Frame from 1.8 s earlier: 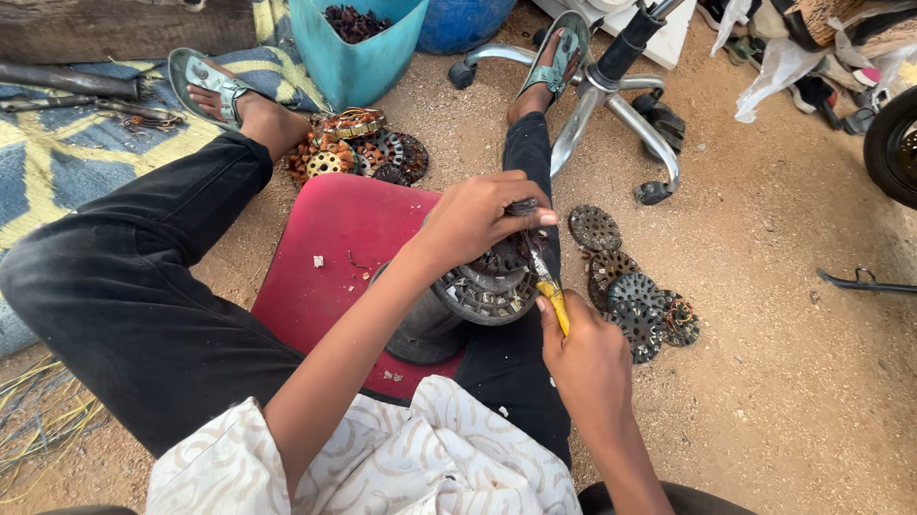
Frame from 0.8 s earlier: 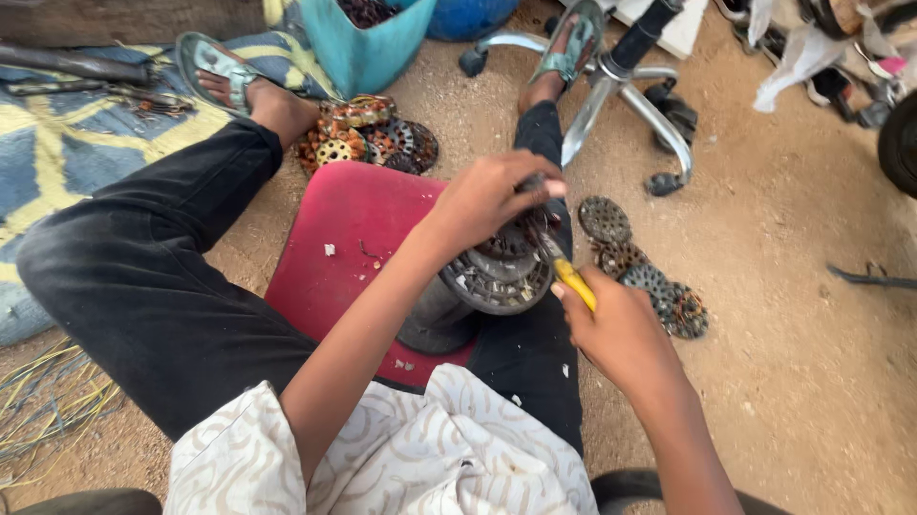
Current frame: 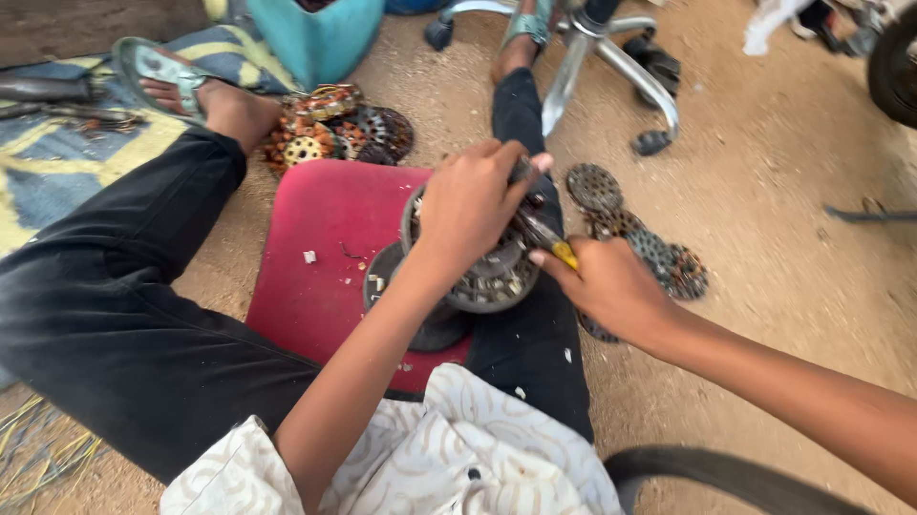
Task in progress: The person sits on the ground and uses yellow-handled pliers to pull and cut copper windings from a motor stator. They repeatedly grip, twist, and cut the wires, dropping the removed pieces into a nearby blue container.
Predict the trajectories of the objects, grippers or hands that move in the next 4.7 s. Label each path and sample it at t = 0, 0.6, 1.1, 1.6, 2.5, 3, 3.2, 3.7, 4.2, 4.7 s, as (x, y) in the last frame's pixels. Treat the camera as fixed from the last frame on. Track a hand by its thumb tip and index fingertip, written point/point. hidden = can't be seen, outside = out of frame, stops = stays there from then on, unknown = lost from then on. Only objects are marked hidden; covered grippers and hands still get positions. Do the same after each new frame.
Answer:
yellow-handled pliers: (559, 248) (571, 259) (585, 252) (564, 256) (578, 256) (588, 322) (581, 306) (580, 209) (580, 198) (580, 159)
dark round motor stator: (490, 223) (496, 224) (504, 215) (491, 224) (480, 214) (483, 203) (486, 203) (492, 201) (483, 209) (485, 230)
bundle of dark copper wire strands: (519, 169) (517, 171) (526, 166) (515, 172) (480, 164) (446, 147) (434, 142) (435, 159) (435, 177) (426, 232)
left hand: (548, 167)/(518, 168) (548, 168)/(526, 164) (552, 169)/(525, 166) (541, 164)/(503, 185) (515, 155)/(500, 158) (428, 92)/(428, 148) (468, 135)/(439, 137) (484, 160)/(447, 181) (458, 173)/(417, 201) (455, 221)/(411, 250)
right hand: (536, 257)/(574, 276) (545, 258)/(577, 290) (597, 251)/(585, 273) (564, 280)/(578, 251) (574, 282)/(551, 266) (599, 352)/(566, 330) (570, 325)/(559, 314) (571, 218)/(561, 213) (574, 210)/(551, 208) (575, 182)/(564, 166)

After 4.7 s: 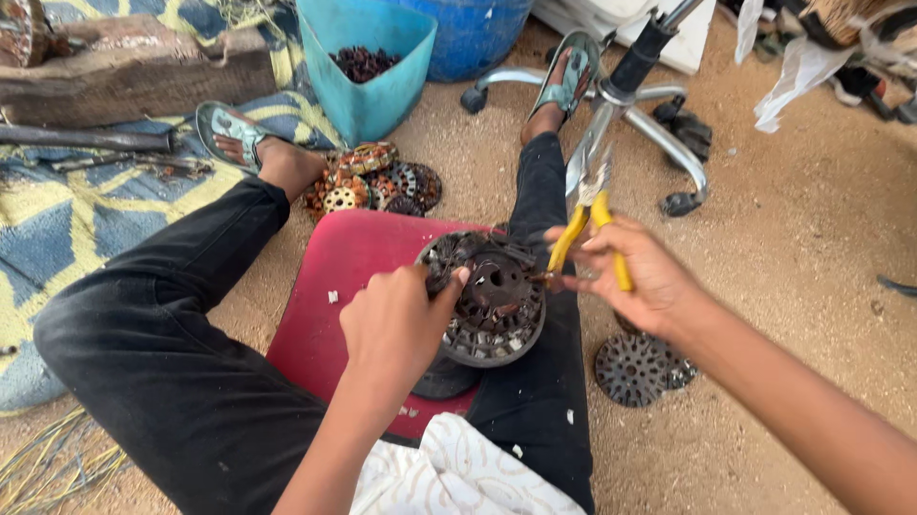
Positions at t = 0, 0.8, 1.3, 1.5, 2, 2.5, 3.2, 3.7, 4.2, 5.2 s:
yellow-handled pliers: (590, 219) (580, 378) (566, 353) (556, 362) (553, 367) (517, 354) (526, 343) (541, 353) (545, 352) (550, 351)
dark round motor stator: (493, 282) (505, 282) (484, 272) (484, 273) (486, 276) (481, 275) (485, 276) (483, 292) stops
bundle of dark copper wire strands: (437, 280) (517, 226) (496, 207) (494, 208) (483, 213) (478, 211) (484, 212) (509, 246) (507, 281) (502, 290)
left hand: (465, 272)/(422, 297) (534, 237)/(519, 222) (511, 214)/(489, 204) (512, 212)/(490, 204) (506, 217)/(482, 213) (500, 214)/(479, 207) (506, 217)/(482, 213) (548, 270)/(527, 248) (530, 312)/(539, 282) (542, 320)/(533, 297)
right hand: (585, 241)/(576, 224) (587, 401)/(582, 387) (578, 376)/(586, 346) (561, 382)/(572, 340) (559, 382)/(561, 350) (512, 356)/(521, 342) (509, 355)/(529, 350) (539, 364)/(525, 352) stops

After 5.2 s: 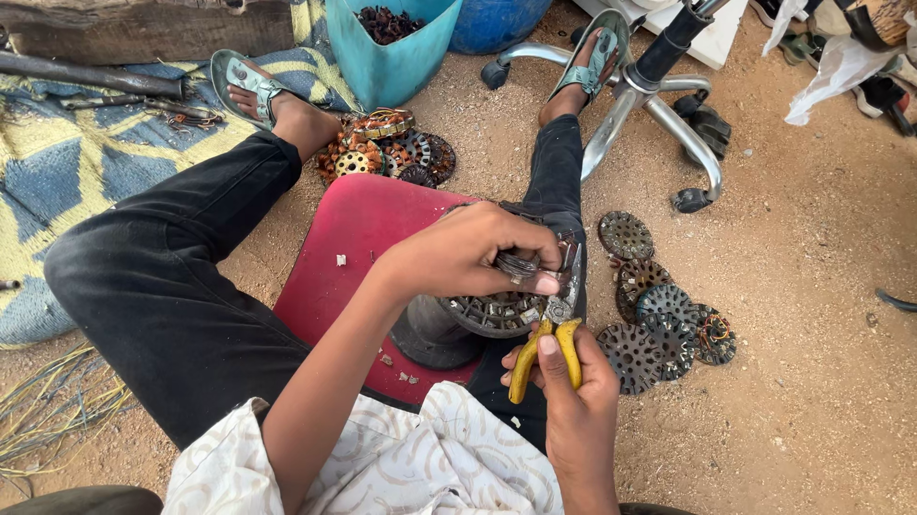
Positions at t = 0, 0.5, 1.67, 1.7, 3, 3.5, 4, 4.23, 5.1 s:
yellow-handled pliers: (555, 330) (555, 308) (535, 325) (535, 325) (559, 363) (575, 364) (557, 354) (559, 360) (535, 321)
dark round motor stator: (510, 266) (510, 266) (510, 266) (510, 266) (518, 250) (559, 253) (558, 251) (527, 259) (477, 271)
bundle of dark copper wire strands: (516, 265) (539, 253) hidden hidden hidden hidden hidden hidden hidden
left hand: (553, 297)/(546, 275) (541, 209)/(577, 234) (319, 167)/(361, 204) (316, 157)/(361, 194) (462, 311)/(551, 213) (502, 315)/(528, 207) (523, 226)/(514, 177) (523, 227)/(532, 205) (514, 211)/(534, 198)
right hand: (547, 337)/(532, 332) (541, 317)/(533, 314) (537, 340)/(517, 321) (537, 342)/(518, 323) (558, 382)/(567, 362) (576, 383)/(581, 364) (555, 376)/(567, 341) (560, 383)/(570, 343) (517, 328)/(541, 308)

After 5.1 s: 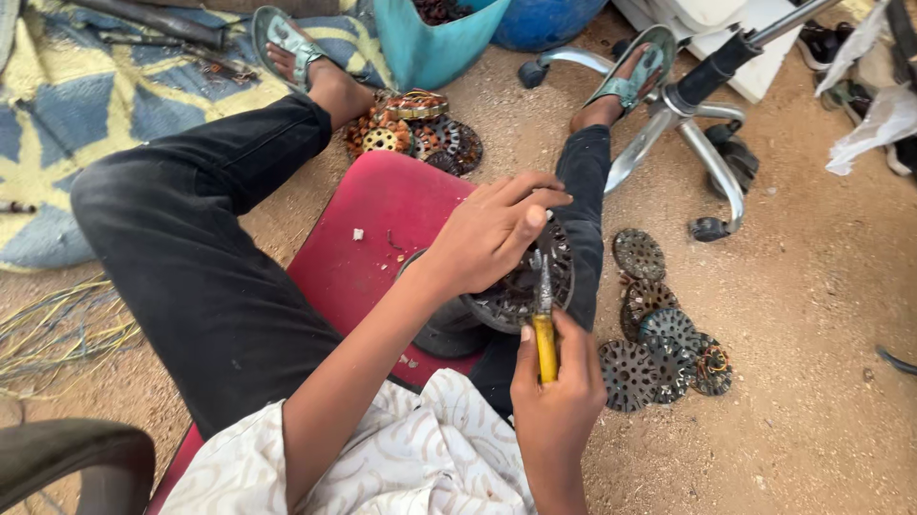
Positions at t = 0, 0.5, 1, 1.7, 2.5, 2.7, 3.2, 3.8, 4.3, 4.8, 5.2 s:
yellow-handled pliers: (545, 323) (543, 324) (537, 331) (548, 341) (553, 325) (559, 322) (568, 321) (558, 329) (562, 335) (567, 314) (575, 323)
left hand: (545, 210)/(563, 201) (554, 222)/(564, 205) (565, 228)/(568, 204) (514, 365)/(564, 316) (539, 355)/(582, 273) (546, 364)/(599, 243) (558, 359)/(589, 231) (547, 345)/(581, 251) (539, 346)/(562, 292) (563, 350)/(584, 256) (573, 309)/(587, 236)
right hand: (526, 328)/(552, 312) (516, 326)/(555, 323) (555, 333)/(518, 336) (565, 353)/(543, 323) (539, 343)/(579, 316) (546, 336)/(576, 334) (567, 325)/(546, 354) (581, 319)/(542, 347) (543, 357)/(570, 329) (574, 323)/(595, 304) (559, 333)/(573, 341)

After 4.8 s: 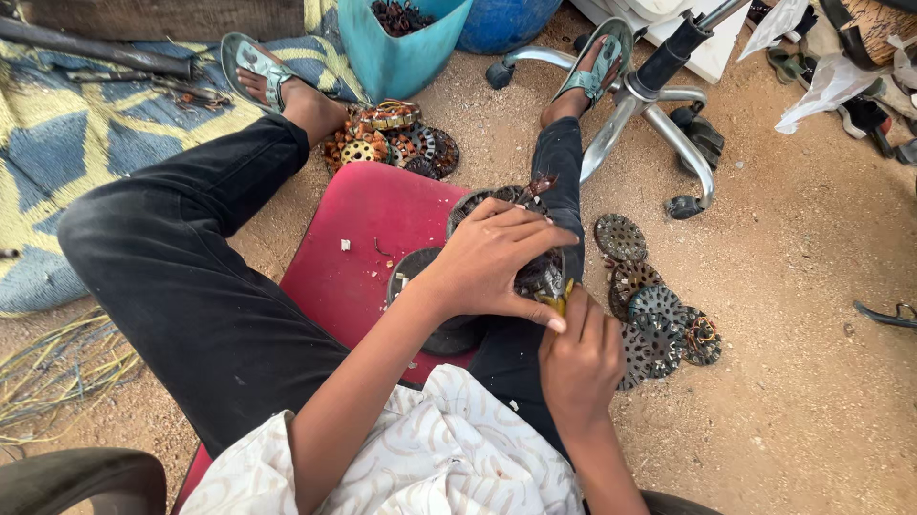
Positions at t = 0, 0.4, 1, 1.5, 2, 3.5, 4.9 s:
yellow-handled pliers: (556, 299) (565, 307) (574, 336) (532, 363) (537, 357) (530, 340) (578, 319)
clump of dark copper windings: hidden hidden (586, 276) (524, 291) (517, 283) hidden hidden
left hand: (556, 332)/(565, 240) (560, 291)/(566, 221) (545, 262)/(559, 184) (578, 314)/(566, 303) (558, 288)/(545, 306) (501, 230)/(532, 262) (541, 186)/(513, 191)
right hand: (563, 307)/(581, 286) (551, 318)/(565, 325) (574, 337)/(549, 342) (524, 364)/(503, 367) (525, 359)/(511, 366) (519, 359)/(534, 345) (584, 337)/(587, 317)

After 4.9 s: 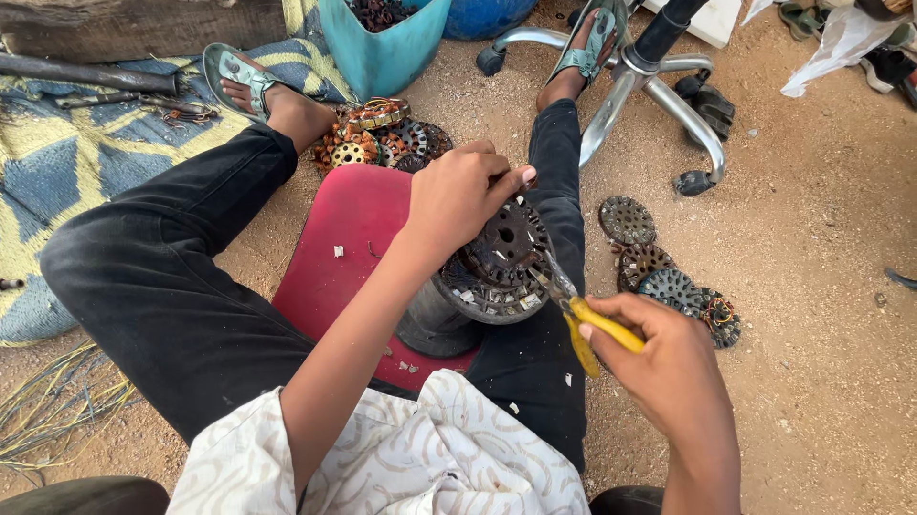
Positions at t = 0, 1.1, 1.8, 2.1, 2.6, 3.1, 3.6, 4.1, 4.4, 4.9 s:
yellow-handled pliers: (579, 313) (545, 301) (609, 318) (586, 316) (572, 324) (585, 318) (572, 326) (552, 335) (552, 342) (541, 343)
clump of dark copper windings: hidden hidden hidden (524, 262) (502, 254) (505, 260) (515, 260) (518, 251) (429, 191) (469, 196)
small copper wire piece: hidden hidden (620, 267) (593, 270) (564, 251) (580, 246) (582, 244) hidden hidden hidden
left hand: (530, 177)/(503, 184) (522, 179)/(496, 182) (591, 293)/(590, 252) (558, 286)/(577, 253) (542, 286)/(540, 255) (544, 280)/(560, 251) (559, 275)/(556, 252) (568, 255)/(553, 238) (424, 130)/(443, 144) (501, 195)/(485, 190)
right hand: (585, 331)/(588, 310) (528, 313)/(541, 311) (632, 324)/(589, 334) (610, 325)/(584, 356) (600, 329)/(577, 365) (611, 322)/(588, 357) (595, 334)/(563, 373) (549, 347)/(522, 351) (538, 360)/(558, 359) (538, 355)/(552, 338)

